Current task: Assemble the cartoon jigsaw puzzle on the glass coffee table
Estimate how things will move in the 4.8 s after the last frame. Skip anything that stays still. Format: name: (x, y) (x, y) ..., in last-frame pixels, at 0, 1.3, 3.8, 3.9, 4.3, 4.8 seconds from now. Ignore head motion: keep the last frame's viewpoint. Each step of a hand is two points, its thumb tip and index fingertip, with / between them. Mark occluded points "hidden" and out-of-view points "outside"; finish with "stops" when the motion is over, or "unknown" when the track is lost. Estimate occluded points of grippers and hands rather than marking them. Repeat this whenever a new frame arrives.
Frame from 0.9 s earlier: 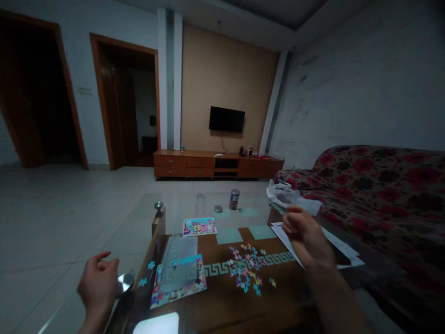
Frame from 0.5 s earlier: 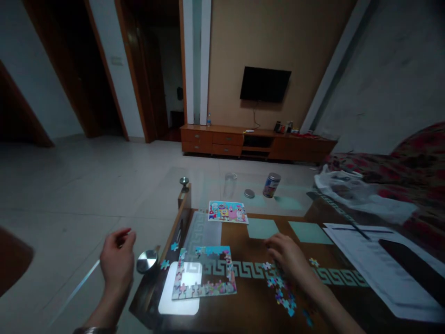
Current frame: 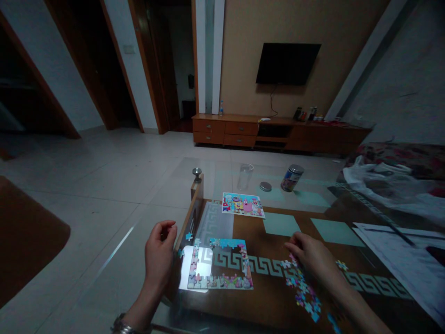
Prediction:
turquoise jigsaw piece: (180, 252) (188, 239) hidden hidden hidden hidden
left hand: (176, 225)/(174, 224) (187, 244)/(193, 237) unknown
right hand: (288, 244)/(294, 251) (304, 239)/(298, 237) (315, 248)/(308, 246) (305, 256)/(300, 254) (291, 265)/(287, 267) (289, 258)/(284, 259)

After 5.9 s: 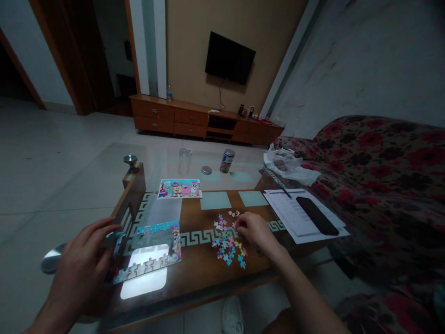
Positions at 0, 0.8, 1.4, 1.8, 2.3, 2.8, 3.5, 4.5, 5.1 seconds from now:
right hand: (241, 228)/(237, 230) (237, 226)/(231, 227) (233, 242)/(232, 240) (237, 234)/(234, 233) (239, 232)/(234, 231) (237, 232)/(235, 231) (249, 239)/(244, 242) (245, 255)/(242, 259) (246, 259)/(240, 258)

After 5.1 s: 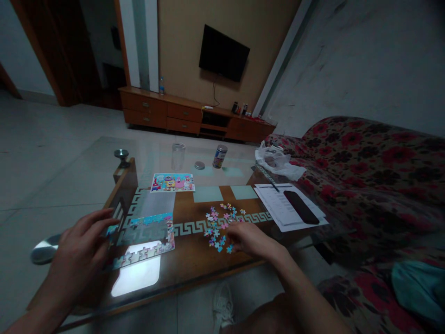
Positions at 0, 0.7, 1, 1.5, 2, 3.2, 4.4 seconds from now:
light blue jigsaw piece: (219, 248) (219, 248) (219, 248) (217, 248) (220, 258) (215, 252) (114, 220)
left hand: (106, 236)/(117, 225) (106, 235)/(118, 225) (108, 236)/(118, 225) (109, 238)/(118, 226) (108, 237)/(119, 226) (100, 232)/(111, 222) (93, 252)/(115, 239)
right hand: (236, 245)/(230, 245) (241, 235)/(238, 236) (224, 244)/(222, 243) (223, 246)/(217, 247) (225, 249)/(219, 255) (222, 255)/(220, 249) (122, 221)/(120, 218)

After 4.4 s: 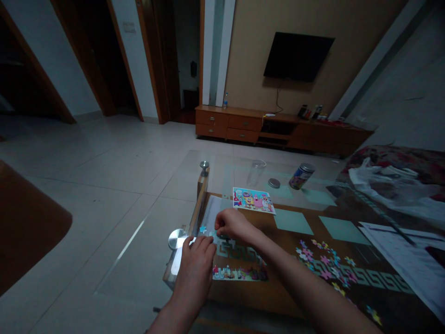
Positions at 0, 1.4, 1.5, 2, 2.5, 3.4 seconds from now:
left hand: (205, 259)/(217, 252) (205, 255)/(217, 253) (205, 254)/(217, 254) (205, 249)/(215, 250) (206, 250)/(217, 249) (203, 246)/(211, 240)
right hand: (219, 234)/(217, 231) (221, 233)/(218, 232) (222, 233)/(218, 232) (232, 235)/(227, 233) (222, 242)/(218, 243) (273, 244)/(264, 228)

